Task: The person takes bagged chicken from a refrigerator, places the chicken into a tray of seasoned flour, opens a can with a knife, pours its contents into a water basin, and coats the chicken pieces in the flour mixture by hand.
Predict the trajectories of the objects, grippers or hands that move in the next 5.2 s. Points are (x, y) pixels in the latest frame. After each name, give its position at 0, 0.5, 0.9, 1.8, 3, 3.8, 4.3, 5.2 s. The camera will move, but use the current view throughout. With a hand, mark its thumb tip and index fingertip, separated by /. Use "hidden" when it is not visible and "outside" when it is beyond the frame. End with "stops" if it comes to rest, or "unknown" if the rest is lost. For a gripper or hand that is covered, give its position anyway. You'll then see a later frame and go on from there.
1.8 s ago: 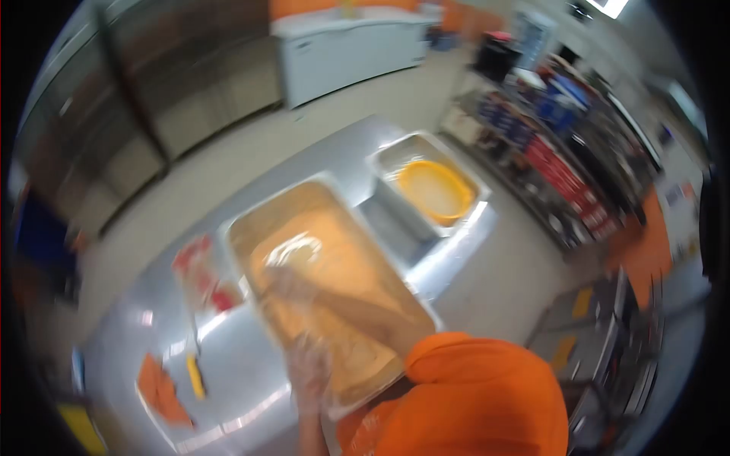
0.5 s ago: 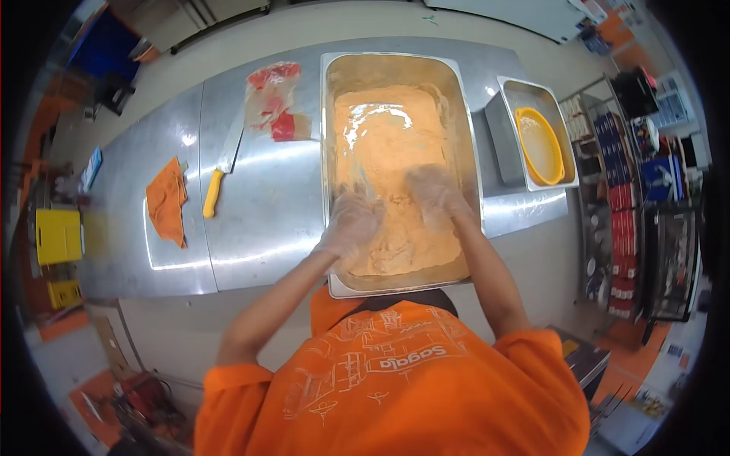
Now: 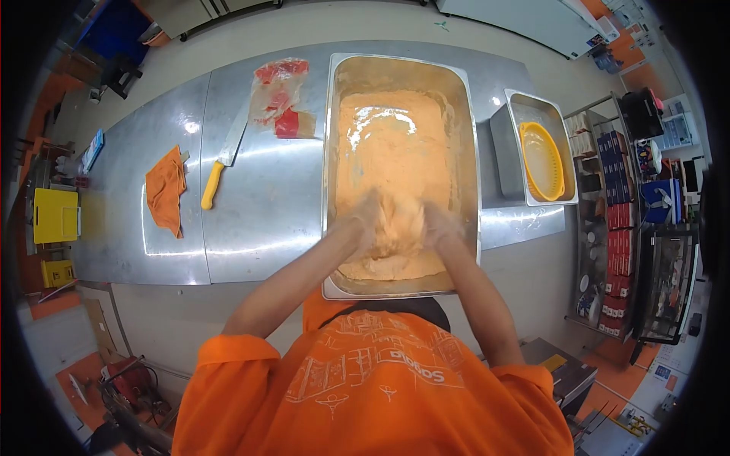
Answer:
flour-coated chicken piece: (399, 222) (413, 152) (413, 152) (392, 108) (401, 155) (409, 110) stops
flour-coated chicken piece: (386, 226) (360, 168) (360, 168) (353, 185) (382, 208) (373, 141) stops
flour-coated chicken piece: hidden (422, 208) (401, 254) hidden (433, 191) (408, 184) hidden hidden
left hand: (378, 191)/(396, 205) (362, 188)/(391, 199) (384, 208)/(390, 213) (372, 210)/(372, 188) (363, 182)/(378, 189) (385, 188)/(388, 187) (382, 212)/(381, 191) (388, 178)/(384, 155)
right hand: (415, 198)/(405, 201) (439, 206)/(429, 209) (406, 218)/(403, 218) (386, 105)/(395, 100) (434, 204)/(437, 206) (438, 172)/(437, 156) (427, 148)/(425, 132) (424, 163)/(429, 170)

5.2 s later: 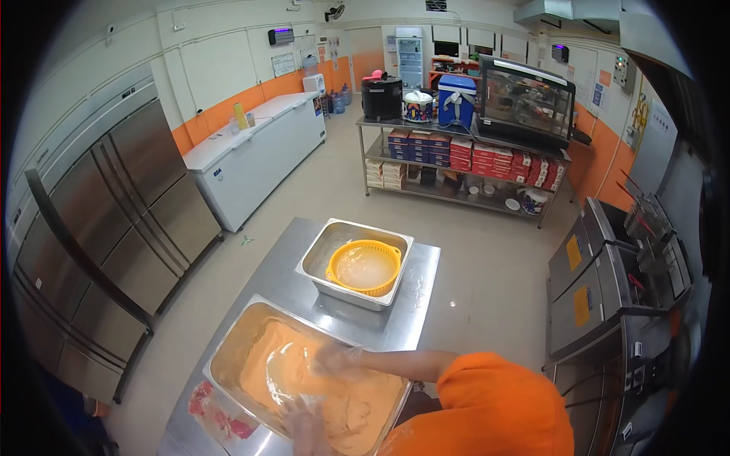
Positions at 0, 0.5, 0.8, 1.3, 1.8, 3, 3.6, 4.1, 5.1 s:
flour-coated chicken piece: (268, 365) (268, 365) (268, 365) (268, 365) (268, 365) (259, 364) (285, 404) hidden hidden
flour-coated chicken piece: (297, 376) (297, 376) (297, 376) (297, 376) (297, 376) (337, 414) (342, 415) hidden hidden
left hand: (310, 403)/(293, 396) (341, 414)/(334, 408) (320, 412)/(315, 405) (325, 417)/(321, 407) (326, 415)/(322, 402) (323, 417)/(313, 417) (327, 422)/(315, 418) stops
right hand: (319, 368)/(327, 366) (360, 396)/(349, 393) (338, 375)/(340, 371) (345, 392)/(346, 387) (332, 390)/(336, 394) (259, 369)/(264, 365) (278, 404)/(287, 404) (321, 398)/(327, 396) (344, 390)/(353, 390)

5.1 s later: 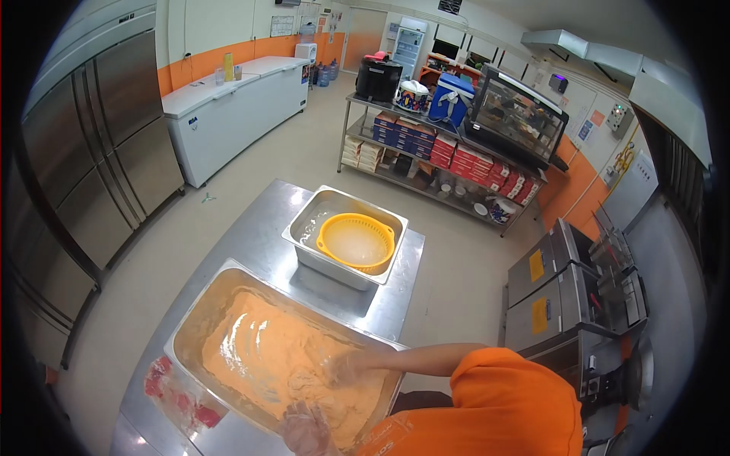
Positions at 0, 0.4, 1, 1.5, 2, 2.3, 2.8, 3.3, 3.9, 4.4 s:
flour-coated chicken piece: hidden (326, 410) hidden hidden hidden hidden hidden hidden hidden (312, 360)
flour-coated chicken piece: hidden hidden hidden hidden (256, 374) (256, 374) (256, 374) (289, 385) (299, 381) (308, 378)
left hand: (316, 409)/(306, 408) (292, 395)/(275, 391) (315, 392)/(321, 404) (304, 407)/(315, 405) (320, 411)/(325, 406) (319, 407)/(320, 400) (304, 413)/(291, 403) (297, 411)/(288, 407) (318, 398)/(312, 400) (328, 417)/(322, 415)
right hand: (326, 374)/(333, 374) (289, 377)/(283, 370) (344, 373)/(338, 371) (337, 360)/(336, 365) (338, 376)/(333, 366) (327, 403)/(320, 401) (287, 380)/(282, 367) (272, 396)/(277, 392) (331, 372)/(334, 368) (346, 380)/(343, 375)

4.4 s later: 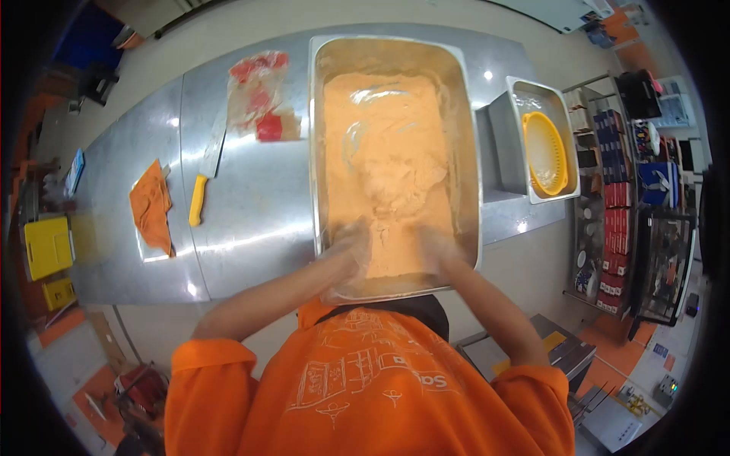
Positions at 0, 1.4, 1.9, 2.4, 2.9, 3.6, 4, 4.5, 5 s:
flour-coated chicken piece: (416, 180) hidden hidden hidden (350, 121) (350, 121) (350, 121) hidden hidden
flour-coated chicken piece: (386, 188) hidden hidden hidden (356, 174) (356, 174) hidden hidden hidden
left hand: (368, 234)/(362, 226) (362, 224)/(371, 201) (326, 182)/(345, 173) (377, 201)/(380, 207) (370, 212)/(388, 215) (374, 215)/(371, 196) (359, 245)/(367, 225) (368, 233)/(370, 214) (375, 198)/(380, 203)
right hand: (416, 226)/(416, 219) (407, 115)/(409, 124) (390, 194)/(389, 191) (410, 210)/(408, 204) (424, 230)/(427, 227) (420, 164)/(427, 144) (409, 186)/(383, 178) (356, 161)/(345, 155) (418, 209)/(418, 202)

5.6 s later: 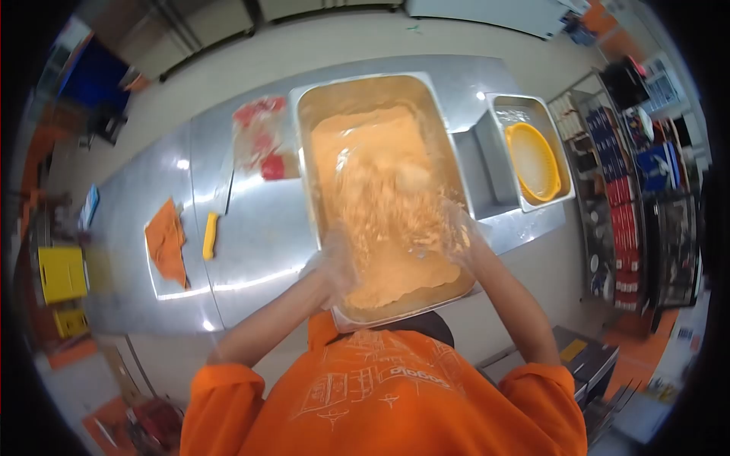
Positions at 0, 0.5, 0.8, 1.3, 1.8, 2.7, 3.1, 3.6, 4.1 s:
flour-coated chicken piece: (411, 178) (395, 146) (383, 148) hidden hidden hidden hidden hidden (393, 196)
flour-coated chicken piece: (359, 188) (326, 167) (326, 167) (333, 180) hidden hidden hidden hidden (364, 222)
flour-coated chicken piece: hidden (388, 190) (360, 183) hidden hidden hidden hidden hidden hidden
left hand: (357, 218)/(382, 229) (363, 231)/(357, 217) (362, 261)/(361, 239) (359, 252)/(356, 241) (364, 250)/(359, 243) (357, 255)/(355, 247) (364, 236)/(349, 221) (363, 239)/(359, 244) (345, 233)/(364, 234)
right hand: (436, 200)/(415, 208) (416, 174)/(418, 162) (382, 155)/(383, 142) (323, 171)/(322, 171) (392, 132)/(400, 127) (378, 179)/(378, 173) (390, 226)/(390, 225) (408, 229)/(403, 233) (406, 242)/(402, 246)

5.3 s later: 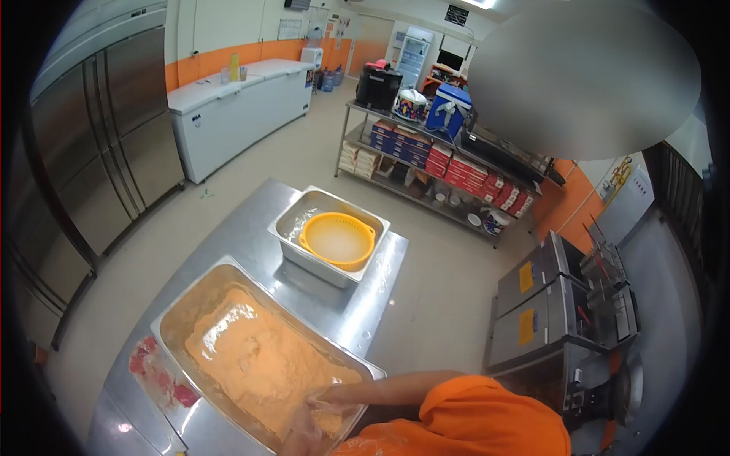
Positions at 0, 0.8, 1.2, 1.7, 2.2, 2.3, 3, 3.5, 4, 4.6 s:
left hand: (306, 403)/(309, 402) (274, 403)/(262, 386) (267, 403)/(255, 388) (263, 403)/(250, 386) (270, 394)/(257, 388) (281, 396)/(268, 392) (245, 391)/(268, 390) (250, 410)/(271, 402) (284, 414)/(275, 400) (281, 410)/(266, 396)
right hand: (314, 408)/(309, 405) (261, 344)/(258, 337) (238, 329)/(249, 332) (273, 388)/(280, 387) (295, 378)/(297, 378) (298, 379)/(301, 381) (306, 362)/(304, 364) (307, 356)/(306, 360) (269, 335)/(258, 323) (283, 370)/(291, 367)

